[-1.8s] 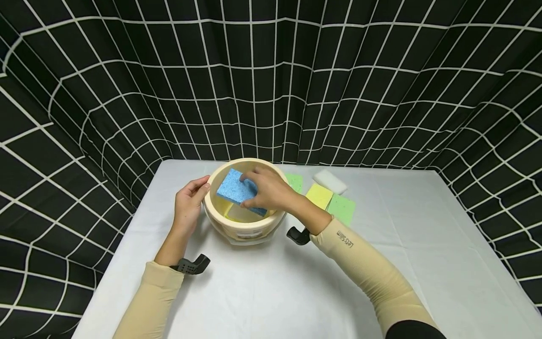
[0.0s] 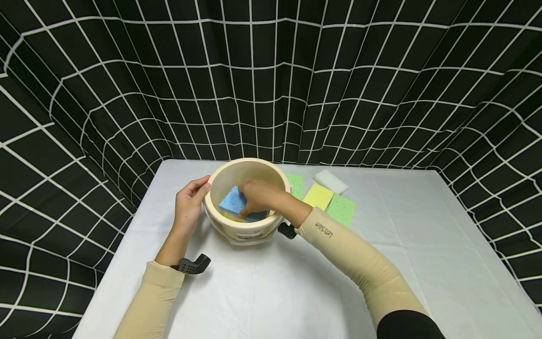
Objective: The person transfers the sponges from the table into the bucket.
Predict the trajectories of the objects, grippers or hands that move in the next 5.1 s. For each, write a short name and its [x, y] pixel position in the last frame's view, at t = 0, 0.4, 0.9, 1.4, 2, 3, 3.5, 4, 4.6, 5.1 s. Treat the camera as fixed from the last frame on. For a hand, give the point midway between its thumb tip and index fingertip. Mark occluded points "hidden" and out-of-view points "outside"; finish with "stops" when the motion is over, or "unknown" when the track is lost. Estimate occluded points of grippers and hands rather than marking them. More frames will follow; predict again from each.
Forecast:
right hand: [245, 207] [244, 208] [238, 202] [244, 194] [253, 174] [281, 149] [293, 146] [308, 149] [320, 154] [325, 160]

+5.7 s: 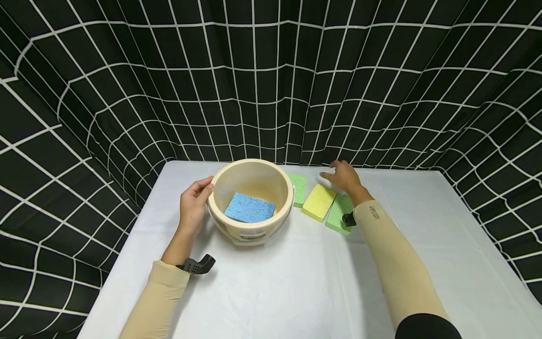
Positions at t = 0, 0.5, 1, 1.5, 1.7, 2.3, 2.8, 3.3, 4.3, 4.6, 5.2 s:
white sponge: [330, 182] [330, 182] [330, 180] [330, 179] [330, 179] [331, 178] [329, 168] [322, 156] [293, 147] [279, 150] [261, 159]
right hand: [332, 170] [335, 176] [336, 179] [337, 181] [336, 181] [336, 180] [336, 169] [329, 158] [298, 148] [285, 152] [265, 160]

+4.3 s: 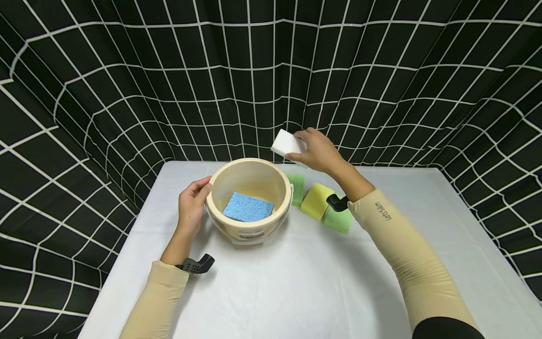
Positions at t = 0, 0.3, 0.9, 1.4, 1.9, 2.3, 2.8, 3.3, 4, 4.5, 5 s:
white sponge: [290, 146] [277, 149] [258, 158] [247, 174] [241, 186] [241, 193] [241, 198] [243, 203] stops
right hand: [295, 147] [283, 151] [262, 159] [251, 175] [244, 184] [245, 193] [246, 198] [246, 200] [259, 187] [298, 189] [331, 209]

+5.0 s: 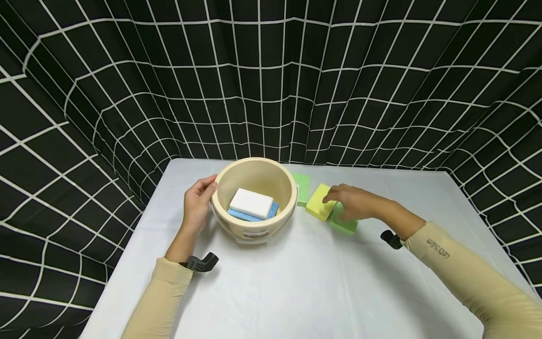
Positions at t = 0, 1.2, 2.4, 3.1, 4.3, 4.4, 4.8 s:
green sponge: [346, 216] [351, 220] [356, 223] [353, 211] [339, 192] [338, 192] [331, 184]
right hand: [337, 211] [354, 220] [351, 217] [349, 203] [331, 183] [330, 181] [324, 177]

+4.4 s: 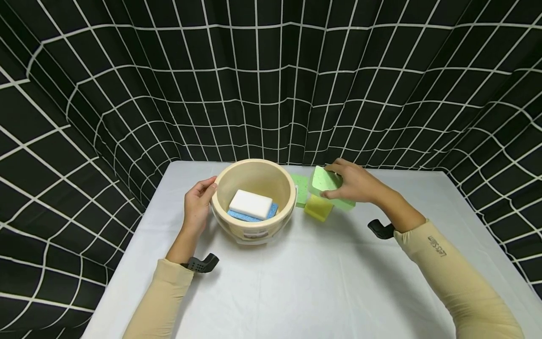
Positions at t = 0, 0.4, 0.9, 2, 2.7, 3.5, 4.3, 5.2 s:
green sponge: [332, 189] [325, 182] [313, 173] [274, 171] [255, 184] [249, 196] stops
right hand: [328, 182] [322, 177] [308, 168] [269, 166] [248, 181] [245, 195] [246, 196] [271, 175]

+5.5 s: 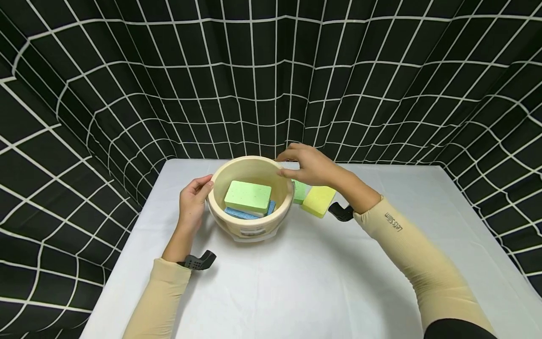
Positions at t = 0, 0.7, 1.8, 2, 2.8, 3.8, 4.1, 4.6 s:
yellow sponge: [318, 201] [318, 201] [317, 201] [317, 201] [320, 202] [321, 185] [318, 179] [313, 168]
right hand: [282, 168] [308, 179] [321, 203] [320, 203] [323, 202] [319, 182] [318, 175] [309, 162]

